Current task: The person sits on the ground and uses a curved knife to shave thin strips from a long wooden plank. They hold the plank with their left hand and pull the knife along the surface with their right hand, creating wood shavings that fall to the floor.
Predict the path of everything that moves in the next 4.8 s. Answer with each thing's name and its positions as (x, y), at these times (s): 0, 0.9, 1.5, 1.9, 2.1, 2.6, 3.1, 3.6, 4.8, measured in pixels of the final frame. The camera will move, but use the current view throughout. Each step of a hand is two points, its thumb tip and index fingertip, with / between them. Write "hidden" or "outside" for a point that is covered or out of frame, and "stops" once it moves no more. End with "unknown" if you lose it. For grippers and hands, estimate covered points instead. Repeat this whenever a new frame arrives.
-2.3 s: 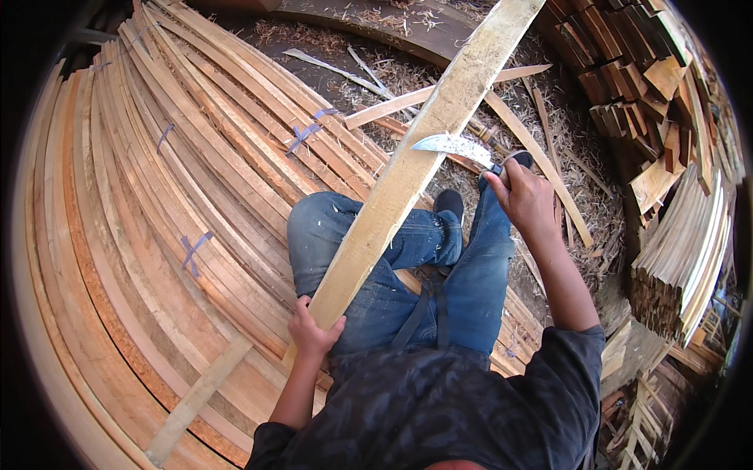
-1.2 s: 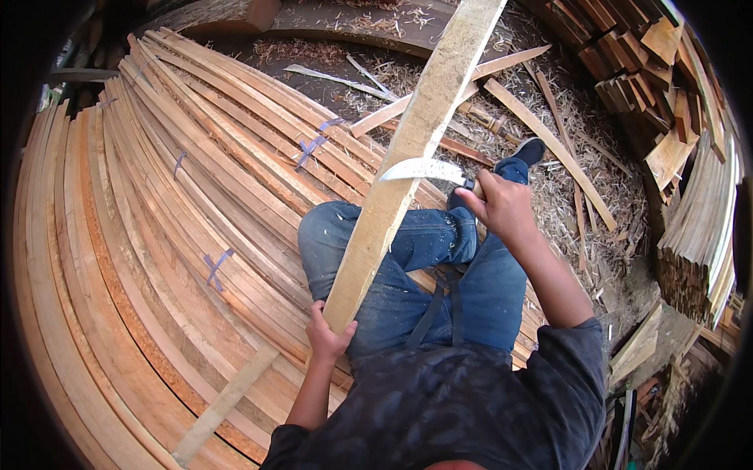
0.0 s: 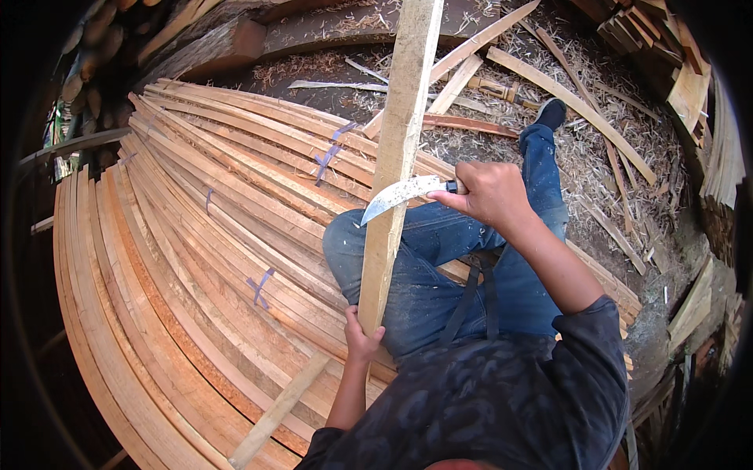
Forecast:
long pale wooden plank: (397, 154) (405, 148) (402, 148) (415, 144) (415, 136) (403, 139) (418, 123) (411, 128) (399, 130)
curved knife with dark handle: (419, 186) (434, 120) (414, 171) (472, 52) (424, 144) (439, 101) (486, 20) (423, 98) (438, 81)
left hand: (385, 326)/(360, 307) (389, 322)/(361, 307) (392, 323)/(361, 307) (395, 321)/(362, 306) (393, 320)/(361, 306) (395, 317)/(361, 304) stops
right hand: (434, 196)/(476, 189) (445, 134)/(488, 131) (427, 180)/(472, 165) (473, 91)/(515, 100) (443, 142)/(485, 137) (449, 130)/(494, 127) (491, 49)/(531, 71) (440, 108)/(489, 107) (450, 102)/(494, 100)

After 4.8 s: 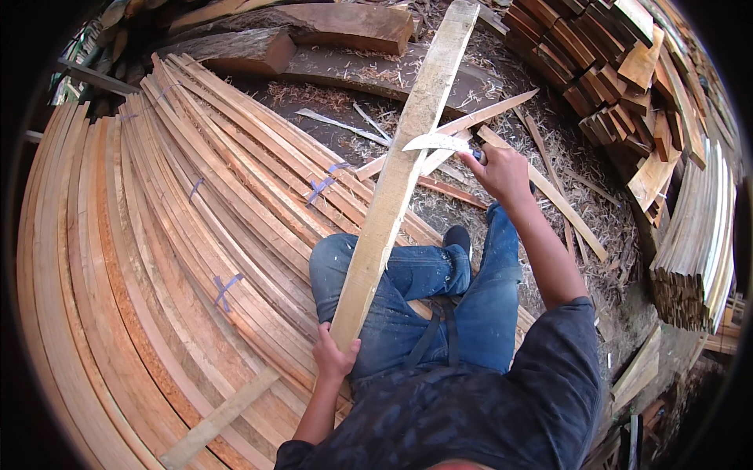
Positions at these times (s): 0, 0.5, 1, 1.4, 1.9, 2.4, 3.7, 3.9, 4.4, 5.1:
curved knife with dark handle: (448, 142) (415, 173) (440, 130) (429, 155) (422, 171) (443, 109) (453, 125) (479, 85) (511, 52) (451, 111)
right hand: (454, 160)/(486, 166) (434, 169)/(471, 166) (443, 151)/(480, 157) (444, 157)/(478, 161) (438, 169)/(473, 166) (464, 120)/(498, 128) (466, 129)/(498, 138) (484, 93)/(512, 108) (513, 66)/(532, 92) (470, 103)/(501, 118)

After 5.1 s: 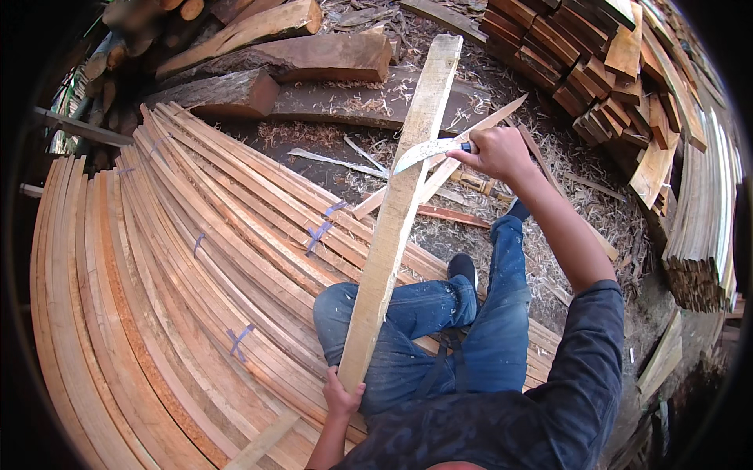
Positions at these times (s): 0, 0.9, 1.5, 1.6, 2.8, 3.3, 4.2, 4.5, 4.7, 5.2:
curved knife with dark handle: (438, 146) (466, 127) (448, 145) (423, 179) (416, 171) (457, 184) (460, 170) (438, 178) (454, 156) (442, 161)
right hand: (456, 136)/(492, 144) (473, 136)/(501, 149) (455, 161)/(486, 167) (427, 195)/(462, 192) (430, 171)/(467, 163) (461, 193)/(480, 204) (463, 181)/(502, 187) (442, 193)/(481, 197) (460, 167)/(494, 172) (447, 171)/(485, 174)

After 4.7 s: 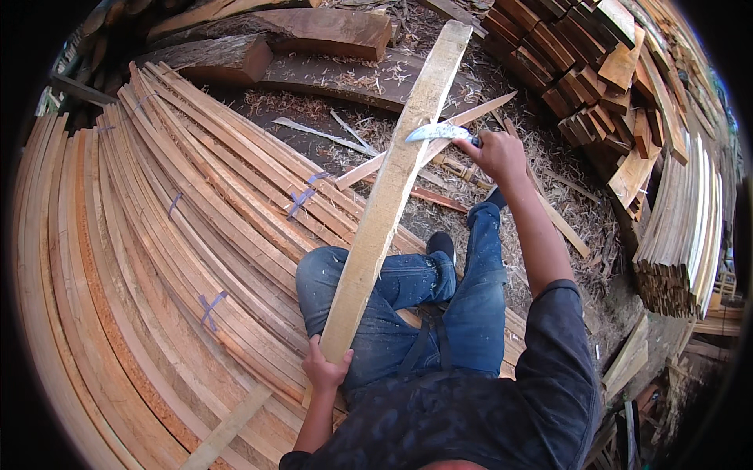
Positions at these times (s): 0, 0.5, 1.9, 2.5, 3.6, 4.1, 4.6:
curved knife with dark handle: (449, 132) (438, 135) (450, 146) (431, 168) (441, 132) (442, 130) (459, 105)
right hand: (455, 141)/(485, 151) (443, 143)/(476, 153) (456, 160)/(465, 187) (437, 182)/(454, 200) (448, 142)/(464, 159) (445, 137)/(464, 156) (456, 119)/(469, 137)

